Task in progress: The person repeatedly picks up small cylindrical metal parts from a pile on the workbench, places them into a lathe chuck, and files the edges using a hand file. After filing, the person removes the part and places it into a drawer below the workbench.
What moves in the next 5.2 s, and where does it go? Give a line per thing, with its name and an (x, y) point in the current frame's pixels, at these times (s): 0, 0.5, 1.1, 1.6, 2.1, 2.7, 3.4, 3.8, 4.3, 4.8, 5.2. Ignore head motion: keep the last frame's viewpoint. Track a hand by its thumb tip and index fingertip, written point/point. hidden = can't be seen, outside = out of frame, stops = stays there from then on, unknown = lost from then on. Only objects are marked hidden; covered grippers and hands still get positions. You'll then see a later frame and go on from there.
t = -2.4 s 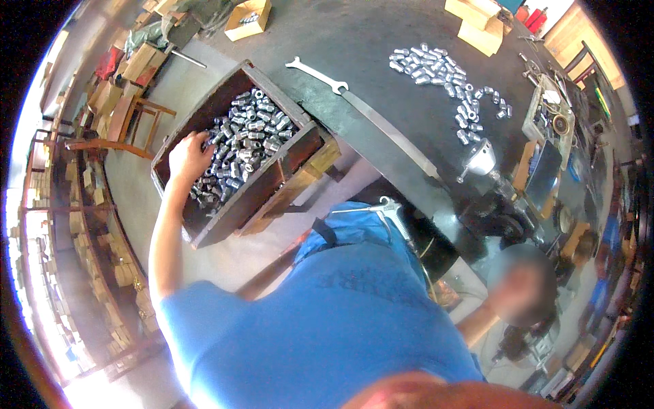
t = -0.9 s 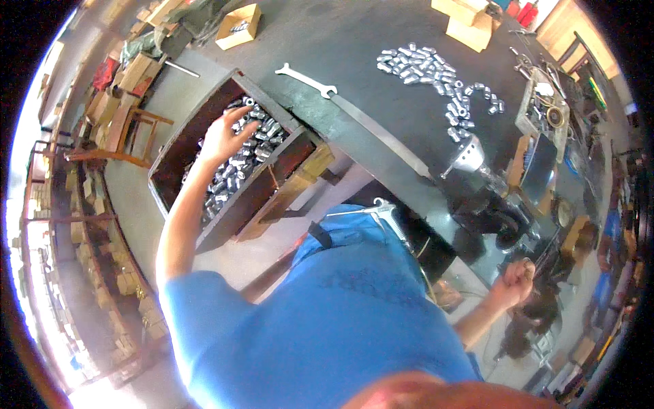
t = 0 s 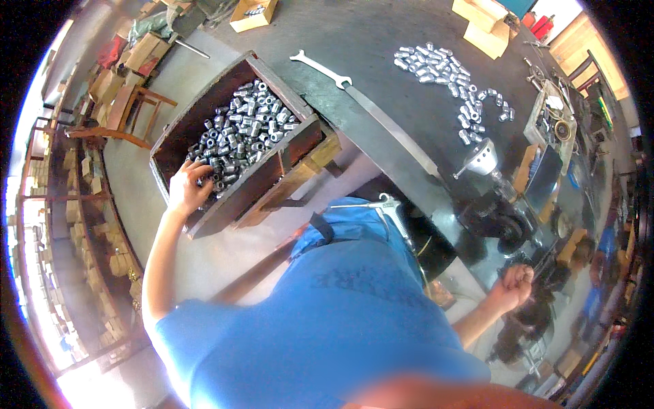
dark hand crank with gear: (513, 244) (513, 244) (513, 244) (513, 244) (513, 244) (512, 250) (526, 245) (514, 246) (510, 250) (528, 245) (511, 250)
left hand: (208, 180)/(209, 172) (186, 158)/(185, 146) (250, 97)/(249, 82) (456, 141)/(470, 136) (452, 135)/(452, 131) (465, 152)/(473, 143) (471, 141)/(474, 140) (475, 141)/(476, 138) (474, 141)/(475, 139) (472, 133)/(472, 136) (470, 131)/(467, 137)
right hand: (528, 277)/(526, 274) (528, 278)/(526, 273) (527, 278)/(522, 271) (523, 276)/(518, 269) (523, 275)/(519, 270) (525, 273)/(522, 269) (563, 241)/(563, 235) (527, 246)/(526, 240) (525, 253)/(521, 248) (565, 256)/(564, 251) (526, 270)/(520, 263)

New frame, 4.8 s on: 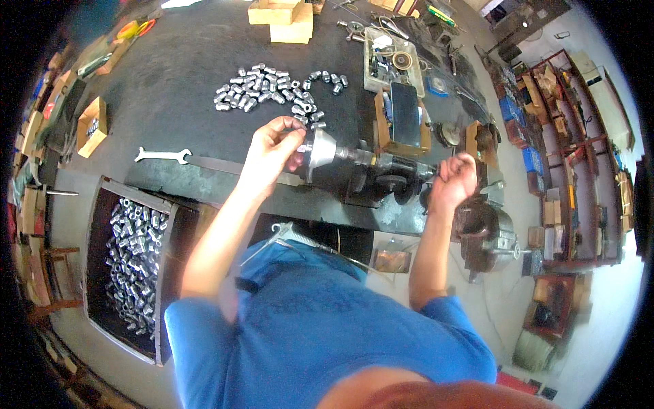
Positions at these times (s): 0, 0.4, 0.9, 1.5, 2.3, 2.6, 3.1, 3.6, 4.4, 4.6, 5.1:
small steel threaded fitting: (304, 147) (301, 148) (264, 186) (258, 186) hidden hidden hidden hidden hidden hidden hidden
small steel threaded fitting: (300, 119) (300, 119) (300, 119) (300, 119) (300, 119) (300, 120) (292, 129) (267, 161) (305, 149) stops
dark hand crank with gear: (419, 183) (411, 194) (410, 193) (410, 193) (410, 193) (410, 193) (410, 193) (410, 193) (410, 193) (410, 193) (416, 196)
left hand: (303, 132)/(305, 134) (298, 133)/(300, 139) (260, 195)/(258, 166) (263, 201)/(246, 172) (191, 191)/(181, 175) (297, 135)/(299, 117) (291, 133)/(289, 123) (253, 173)/(266, 153) (295, 148)/(299, 141) (303, 148)/(307, 140) (304, 150)/(307, 139)
right hand: (466, 161)/(462, 157) (441, 195)/(430, 195) (431, 190)/(426, 188) (430, 189)/(426, 186) (427, 192)/(424, 190) (428, 190)/(424, 190) (430, 193)/(424, 190) (431, 192)/(427, 189) (433, 192)/(428, 190) (434, 193)/(430, 192) (460, 202)/(448, 200)

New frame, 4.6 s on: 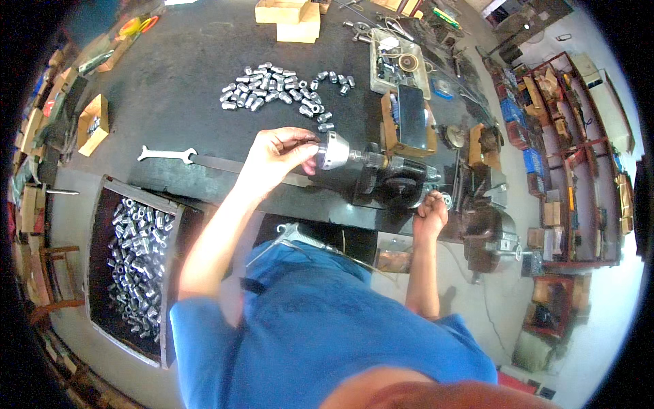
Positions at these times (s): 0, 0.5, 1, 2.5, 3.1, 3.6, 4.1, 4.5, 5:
small steel threaded fitting: (314, 149) (317, 151) (316, 149) hidden hidden hidden (312, 150) (281, 162) (271, 170)
silver conical chuck: (333, 151) (335, 150) (334, 150) (333, 152) (335, 151) (335, 151) (355, 152) (336, 150) (335, 151)
dark hand crank with gear: (417, 195) (424, 199) (422, 184) (419, 189) (419, 196) (420, 189) (429, 201) (420, 193) (419, 195)
left hand: (315, 150)/(318, 141) (315, 151)/(319, 141) (321, 145)/(320, 143) (316, 134)/(316, 159) (317, 137)/(317, 158) (318, 135)/(318, 156) (307, 136)/(307, 156) (267, 167)/(278, 156) (275, 188)/(265, 165)
right hand: (438, 196)/(435, 194) (466, 205)/(454, 203) (448, 150)/(443, 146) (436, 156)/(430, 153) (442, 203)/(438, 202) (437, 153)/(430, 153) (462, 205)/(454, 206) (435, 185)/(431, 184) (433, 190)/(429, 186)

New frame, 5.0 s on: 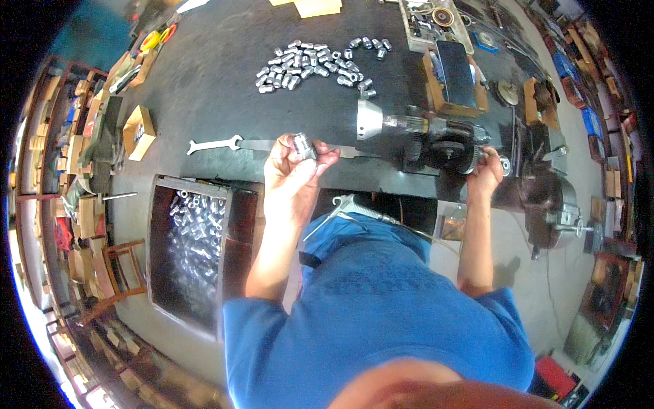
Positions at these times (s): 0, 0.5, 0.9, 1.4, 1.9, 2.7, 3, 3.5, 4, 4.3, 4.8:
small steel threaded fitting: (304, 148) (232, 183) hidden hidden hidden hidden hidden hidden hidden hidden hidden
small steel threaded fitting: (344, 81) (344, 81) (344, 81) (344, 81) (342, 86) (319, 173) (358, 186) (371, 187) (365, 178) (353, 165) (348, 115)
left hand: (310, 165)/(297, 144) (246, 188)/(229, 189) (166, 233)/(158, 232) (337, 89)/(340, 75) (339, 93)/(340, 83) (296, 168)/(324, 167) (329, 181)/(358, 180) (359, 196)/(361, 179) (344, 179)/(358, 167) (347, 176)/(343, 159) (341, 106)/(349, 110)
right hand: (490, 153)/(485, 148) (491, 154)/(486, 149) (488, 154)/(483, 149) (487, 155)/(483, 151) (488, 152)/(485, 149) (494, 191)/(494, 173) (373, 242)/(361, 208) (376, 231)/(366, 206) (374, 225)/(365, 195) (377, 224)/(370, 194) (480, 212)/(474, 196)

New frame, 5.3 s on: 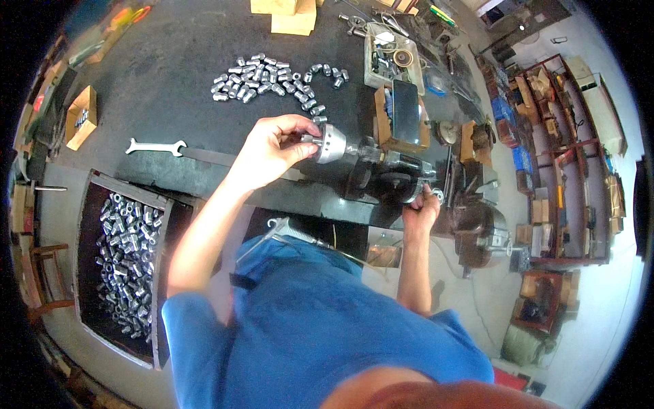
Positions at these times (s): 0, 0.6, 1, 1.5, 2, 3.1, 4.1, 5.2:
small steel threaded fitting: (311, 141) (311, 143) (314, 143) (313, 141) (308, 142) (243, 160) hidden hidden
small steel threaded fitting: (319, 120) (319, 120) (319, 120) (319, 120) (319, 120) (319, 120) (319, 120) (266, 157)
left hand: (316, 148)/(319, 136) (312, 136)/(313, 136) (316, 136)/(317, 134) (315, 132)/(316, 133) (305, 128)/(309, 133) (239, 174)/(239, 134) (188, 180)/(178, 163) (251, 152)/(260, 148)
right hand: (429, 191)/(424, 183) (468, 155)/(463, 151) (430, 166)/(423, 162) (430, 160)/(424, 156) (465, 186)/(463, 185) (448, 201)/(441, 199) (426, 187)/(423, 184) (428, 190)/(424, 185)

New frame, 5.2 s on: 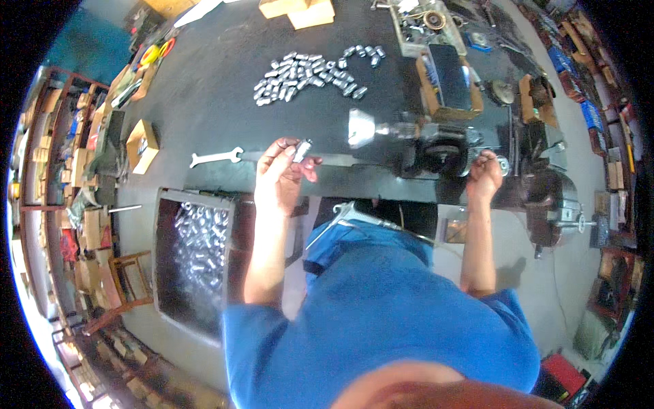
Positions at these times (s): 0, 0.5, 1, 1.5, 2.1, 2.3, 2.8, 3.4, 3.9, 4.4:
small steel threaded fitting: (302, 151) (298, 169) (310, 156) (340, 130) (338, 131) (341, 130) (341, 132) (339, 131) (316, 130) (325, 174)
silver conical chuck: (361, 128) (361, 128) (361, 128) (361, 128) (360, 128) (371, 125) (376, 125) (360, 128) (366, 125) (360, 127)
dark hand crank with gear: (464, 162) (464, 162) (464, 162) (464, 162) (471, 157) (475, 150) (474, 157) (472, 163) (467, 145) (471, 167)
left hand: (289, 149)/(298, 144) (300, 187)/(282, 173) (311, 170)/(295, 159) (340, 127)/(342, 118) (342, 129)/(343, 121) (347, 124)/(349, 119) (348, 122)/(348, 119) (336, 118)/(343, 121) (307, 126)/(314, 119) (309, 178)/(329, 158)
right hand: (490, 158)/(485, 152) (491, 155)/(484, 151) (490, 157)/(485, 152) (492, 155)/(486, 152) (524, 123)/(517, 123) (505, 101)/(499, 98) (483, 129)/(477, 125) (523, 169)/(515, 165) (498, 98)/(491, 96) (492, 171)/(489, 164)

